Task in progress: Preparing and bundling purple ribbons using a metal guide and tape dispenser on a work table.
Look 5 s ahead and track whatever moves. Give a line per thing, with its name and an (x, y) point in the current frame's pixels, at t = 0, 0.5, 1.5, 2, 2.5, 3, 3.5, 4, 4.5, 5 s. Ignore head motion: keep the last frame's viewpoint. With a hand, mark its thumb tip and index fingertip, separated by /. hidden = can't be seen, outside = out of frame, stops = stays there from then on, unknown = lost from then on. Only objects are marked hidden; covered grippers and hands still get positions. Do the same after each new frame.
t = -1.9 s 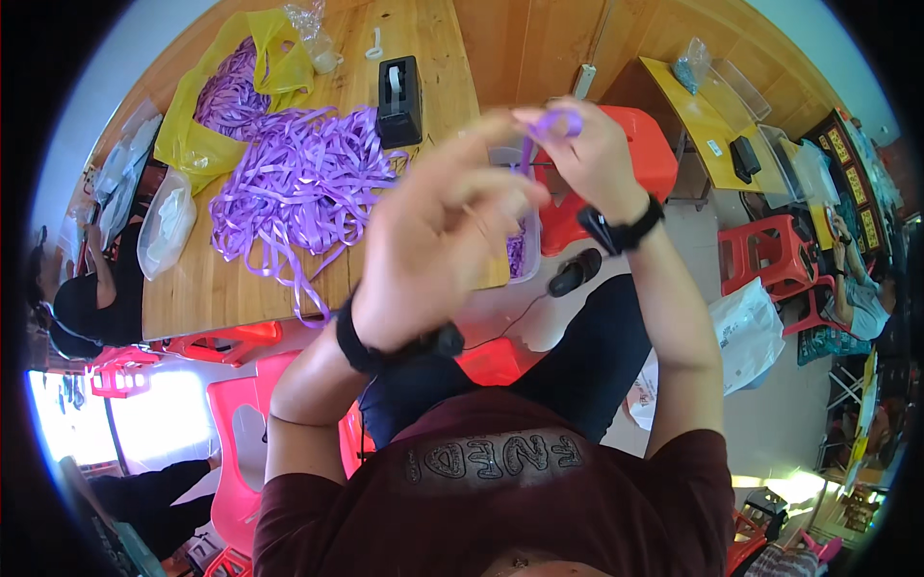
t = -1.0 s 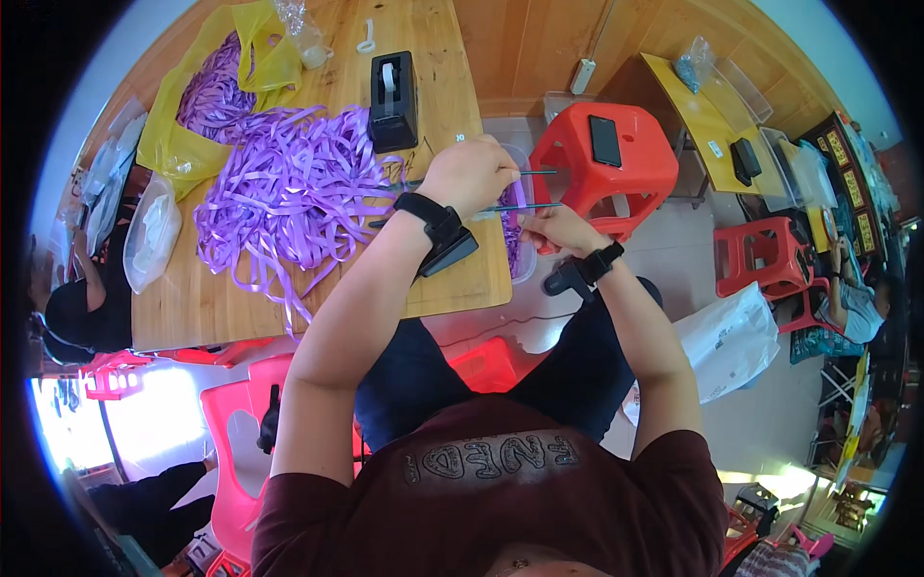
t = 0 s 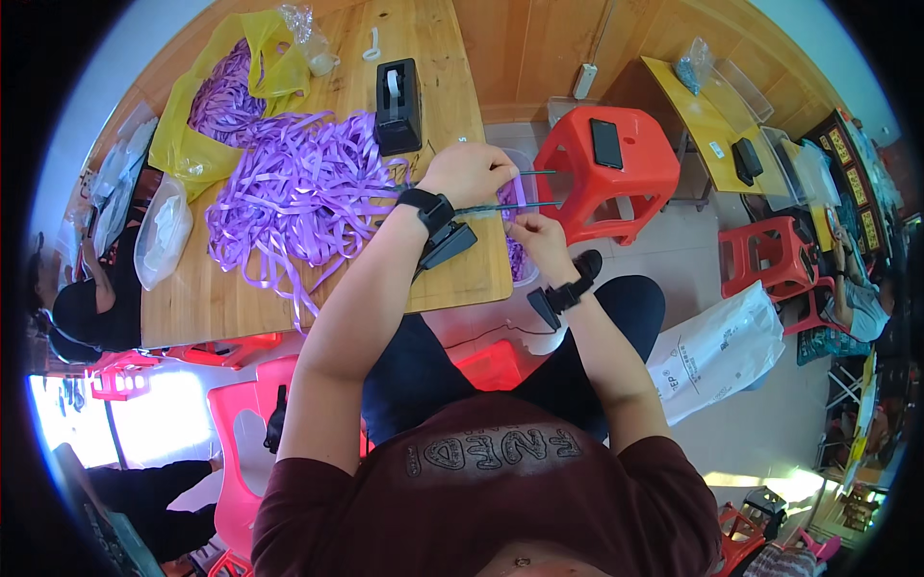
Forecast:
purple ribbon: (518, 192) (526, 222) (523, 174) (522, 188) (523, 188) (526, 188) (522, 184) (530, 187) (528, 190) (526, 194)
piece of clear tape: hidden hidden hidden hidden hidden hidden hidden (403, 94) (404, 128) (434, 143)
left hand: (517, 174)/(507, 172) (515, 172)/(508, 173) (495, 132)/(496, 148) (514, 173)/(511, 169) (514, 175)/(512, 170) (513, 181)/(500, 195) (526, 203)/(526, 225) (529, 212)/(535, 237) (537, 207)/(539, 232) (536, 208)/(528, 238)
right hand: (509, 227)/(514, 233) (527, 311)/(529, 307) (517, 144)/(515, 128) (527, 163)/(519, 156) (522, 208)/(511, 196) (526, 210)/(514, 218) (525, 158)/(520, 176) (404, 98)/(415, 105) (402, 126)/(409, 134) (440, 150)/(450, 156)

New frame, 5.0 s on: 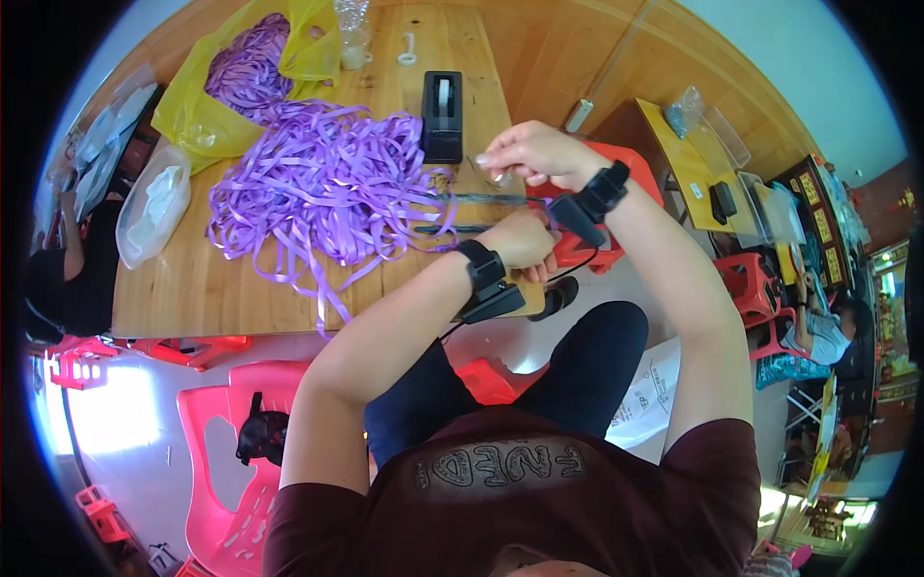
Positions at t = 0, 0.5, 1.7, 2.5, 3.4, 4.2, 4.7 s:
left hand: (561, 233)/(551, 260) (555, 233)/(549, 251) (553, 230)/(547, 248) (550, 232)/(547, 245) (550, 238)/(545, 247) (554, 241)/(546, 239) (554, 240)/(546, 233)
right hand: (487, 167)/(493, 175) (558, 209)/(562, 206) (579, 197)/(551, 223) (548, 214)/(538, 218) (557, 219)/(535, 202) (567, 215)/(559, 213) (546, 212)/(544, 223)

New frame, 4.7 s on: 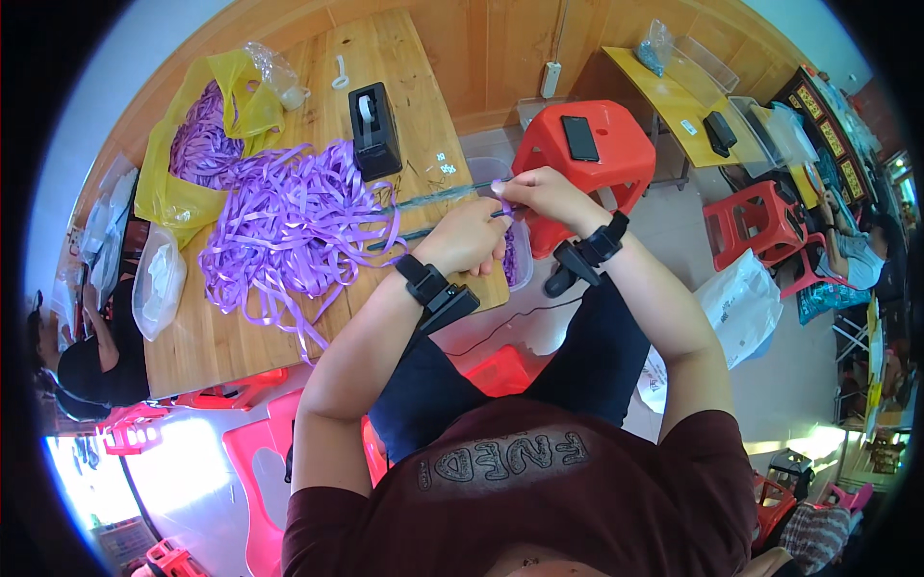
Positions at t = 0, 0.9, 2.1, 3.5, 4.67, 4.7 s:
purple ribbon: hidden hidden (452, 264) (476, 264) (534, 254) (534, 256)
left hand: (509, 222)/(506, 216) (400, 226)/(384, 223) (345, 239)/(355, 238) (455, 227)/(462, 224) (545, 255)/(536, 275) (545, 253)/(536, 273)
right hand: (498, 195)/(503, 205) (540, 191)/(548, 174) (549, 238)/(538, 220) (507, 263)/(498, 265) (556, 252)/(556, 213) (550, 252)/(550, 215)

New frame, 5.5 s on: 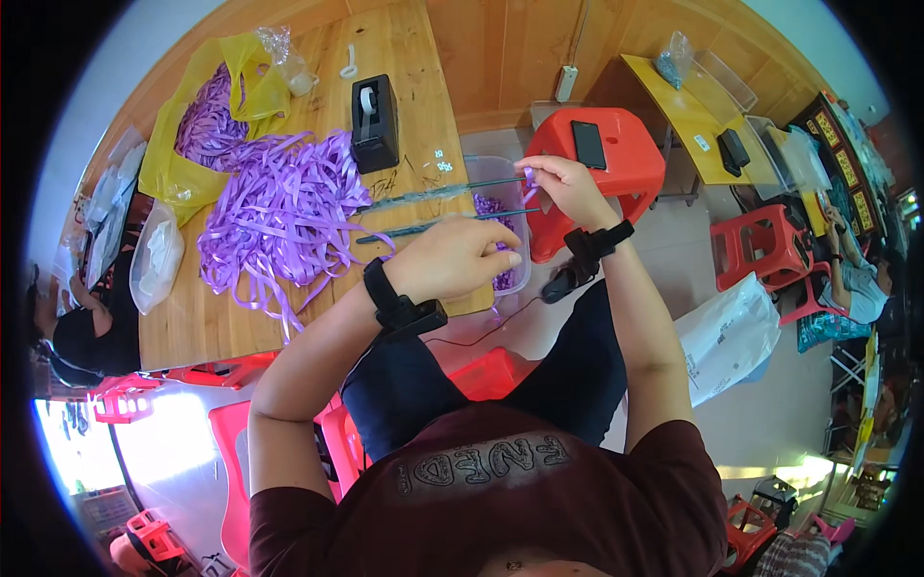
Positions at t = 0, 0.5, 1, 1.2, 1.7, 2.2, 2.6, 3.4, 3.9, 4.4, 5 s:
purple ribbon: (525, 196) (496, 203) (493, 270) (488, 251) (498, 269) (496, 268) (496, 277) (500, 277) (497, 259) (502, 271) (513, 301)
left hand: (513, 260)/(511, 244) (486, 203)/(494, 181) (482, 211)/(486, 189) (513, 338)/(517, 322) (505, 305)/(499, 307) (505, 335)/(498, 340) (498, 333)/(494, 332) (507, 319)/(498, 321) (510, 327)/(502, 324) (514, 337)/(509, 335) (525, 420)/(524, 410)
right hand: (535, 173)/(521, 166) (489, 212)/(481, 210) (494, 323)/(490, 333) (501, 342)/(495, 348) (505, 350)/(498, 355) (506, 315)/(501, 321) (506, 340)/(501, 346) (505, 345)/(502, 346) (494, 256)/(496, 249) (493, 238)/(493, 235) (498, 233)/(494, 235)

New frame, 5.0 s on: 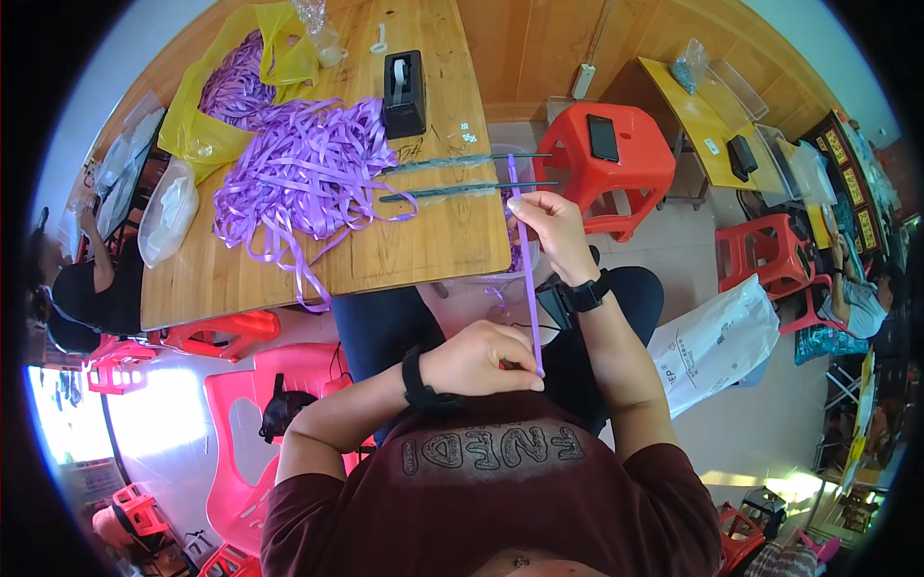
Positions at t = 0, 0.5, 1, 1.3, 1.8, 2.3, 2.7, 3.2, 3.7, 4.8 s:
purple ribbon: (527, 267) (537, 248) (504, 143) (511, 175) (510, 182) (515, 204) (517, 209) (513, 156) (509, 161) (509, 175)
left hand: (533, 384)/(532, 375) (543, 353)/(555, 332) (491, 131)/(493, 115) (502, 158)/(501, 155) (508, 161)/(501, 157) (506, 160)/(502, 157) (503, 157)/(500, 155) (486, 129)/(488, 139) (492, 135)/(491, 143) (506, 154)/(498, 154)
right hand: (515, 204)/(510, 207) (538, 233)/(521, 219) (507, 111)/(496, 108) (503, 171)/(502, 180) (509, 205)/(509, 206) (511, 263)/(522, 271) (526, 273)/(521, 254) (508, 122)/(504, 113) (504, 137)/(502, 130) (512, 196)/(505, 202)

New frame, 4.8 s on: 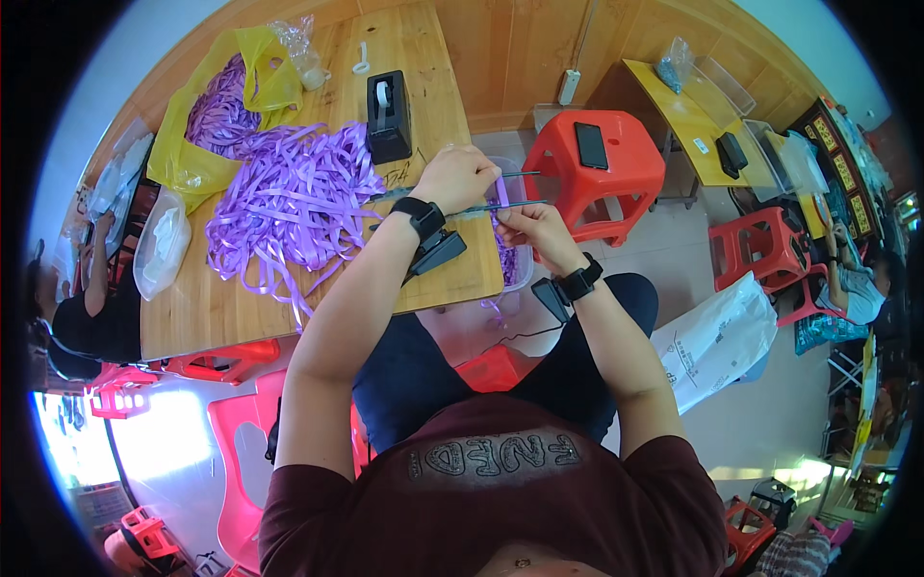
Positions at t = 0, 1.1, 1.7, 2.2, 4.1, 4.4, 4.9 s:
piece of clear tape: hidden (392, 111) (404, 139) (492, 168) hidden hidden hidden
left hand: (497, 172)/(489, 172) (507, 213)/(510, 235) (519, 206)/(516, 237) (513, 210)/(509, 232) (502, 209)/(500, 228) stops
right hand: (505, 214)/(498, 220) (390, 111)/(402, 118) (400, 139)/(406, 145) (493, 166)/(504, 172) (506, 193)/(493, 197) (506, 196)/(490, 202) (524, 174)/(506, 195)

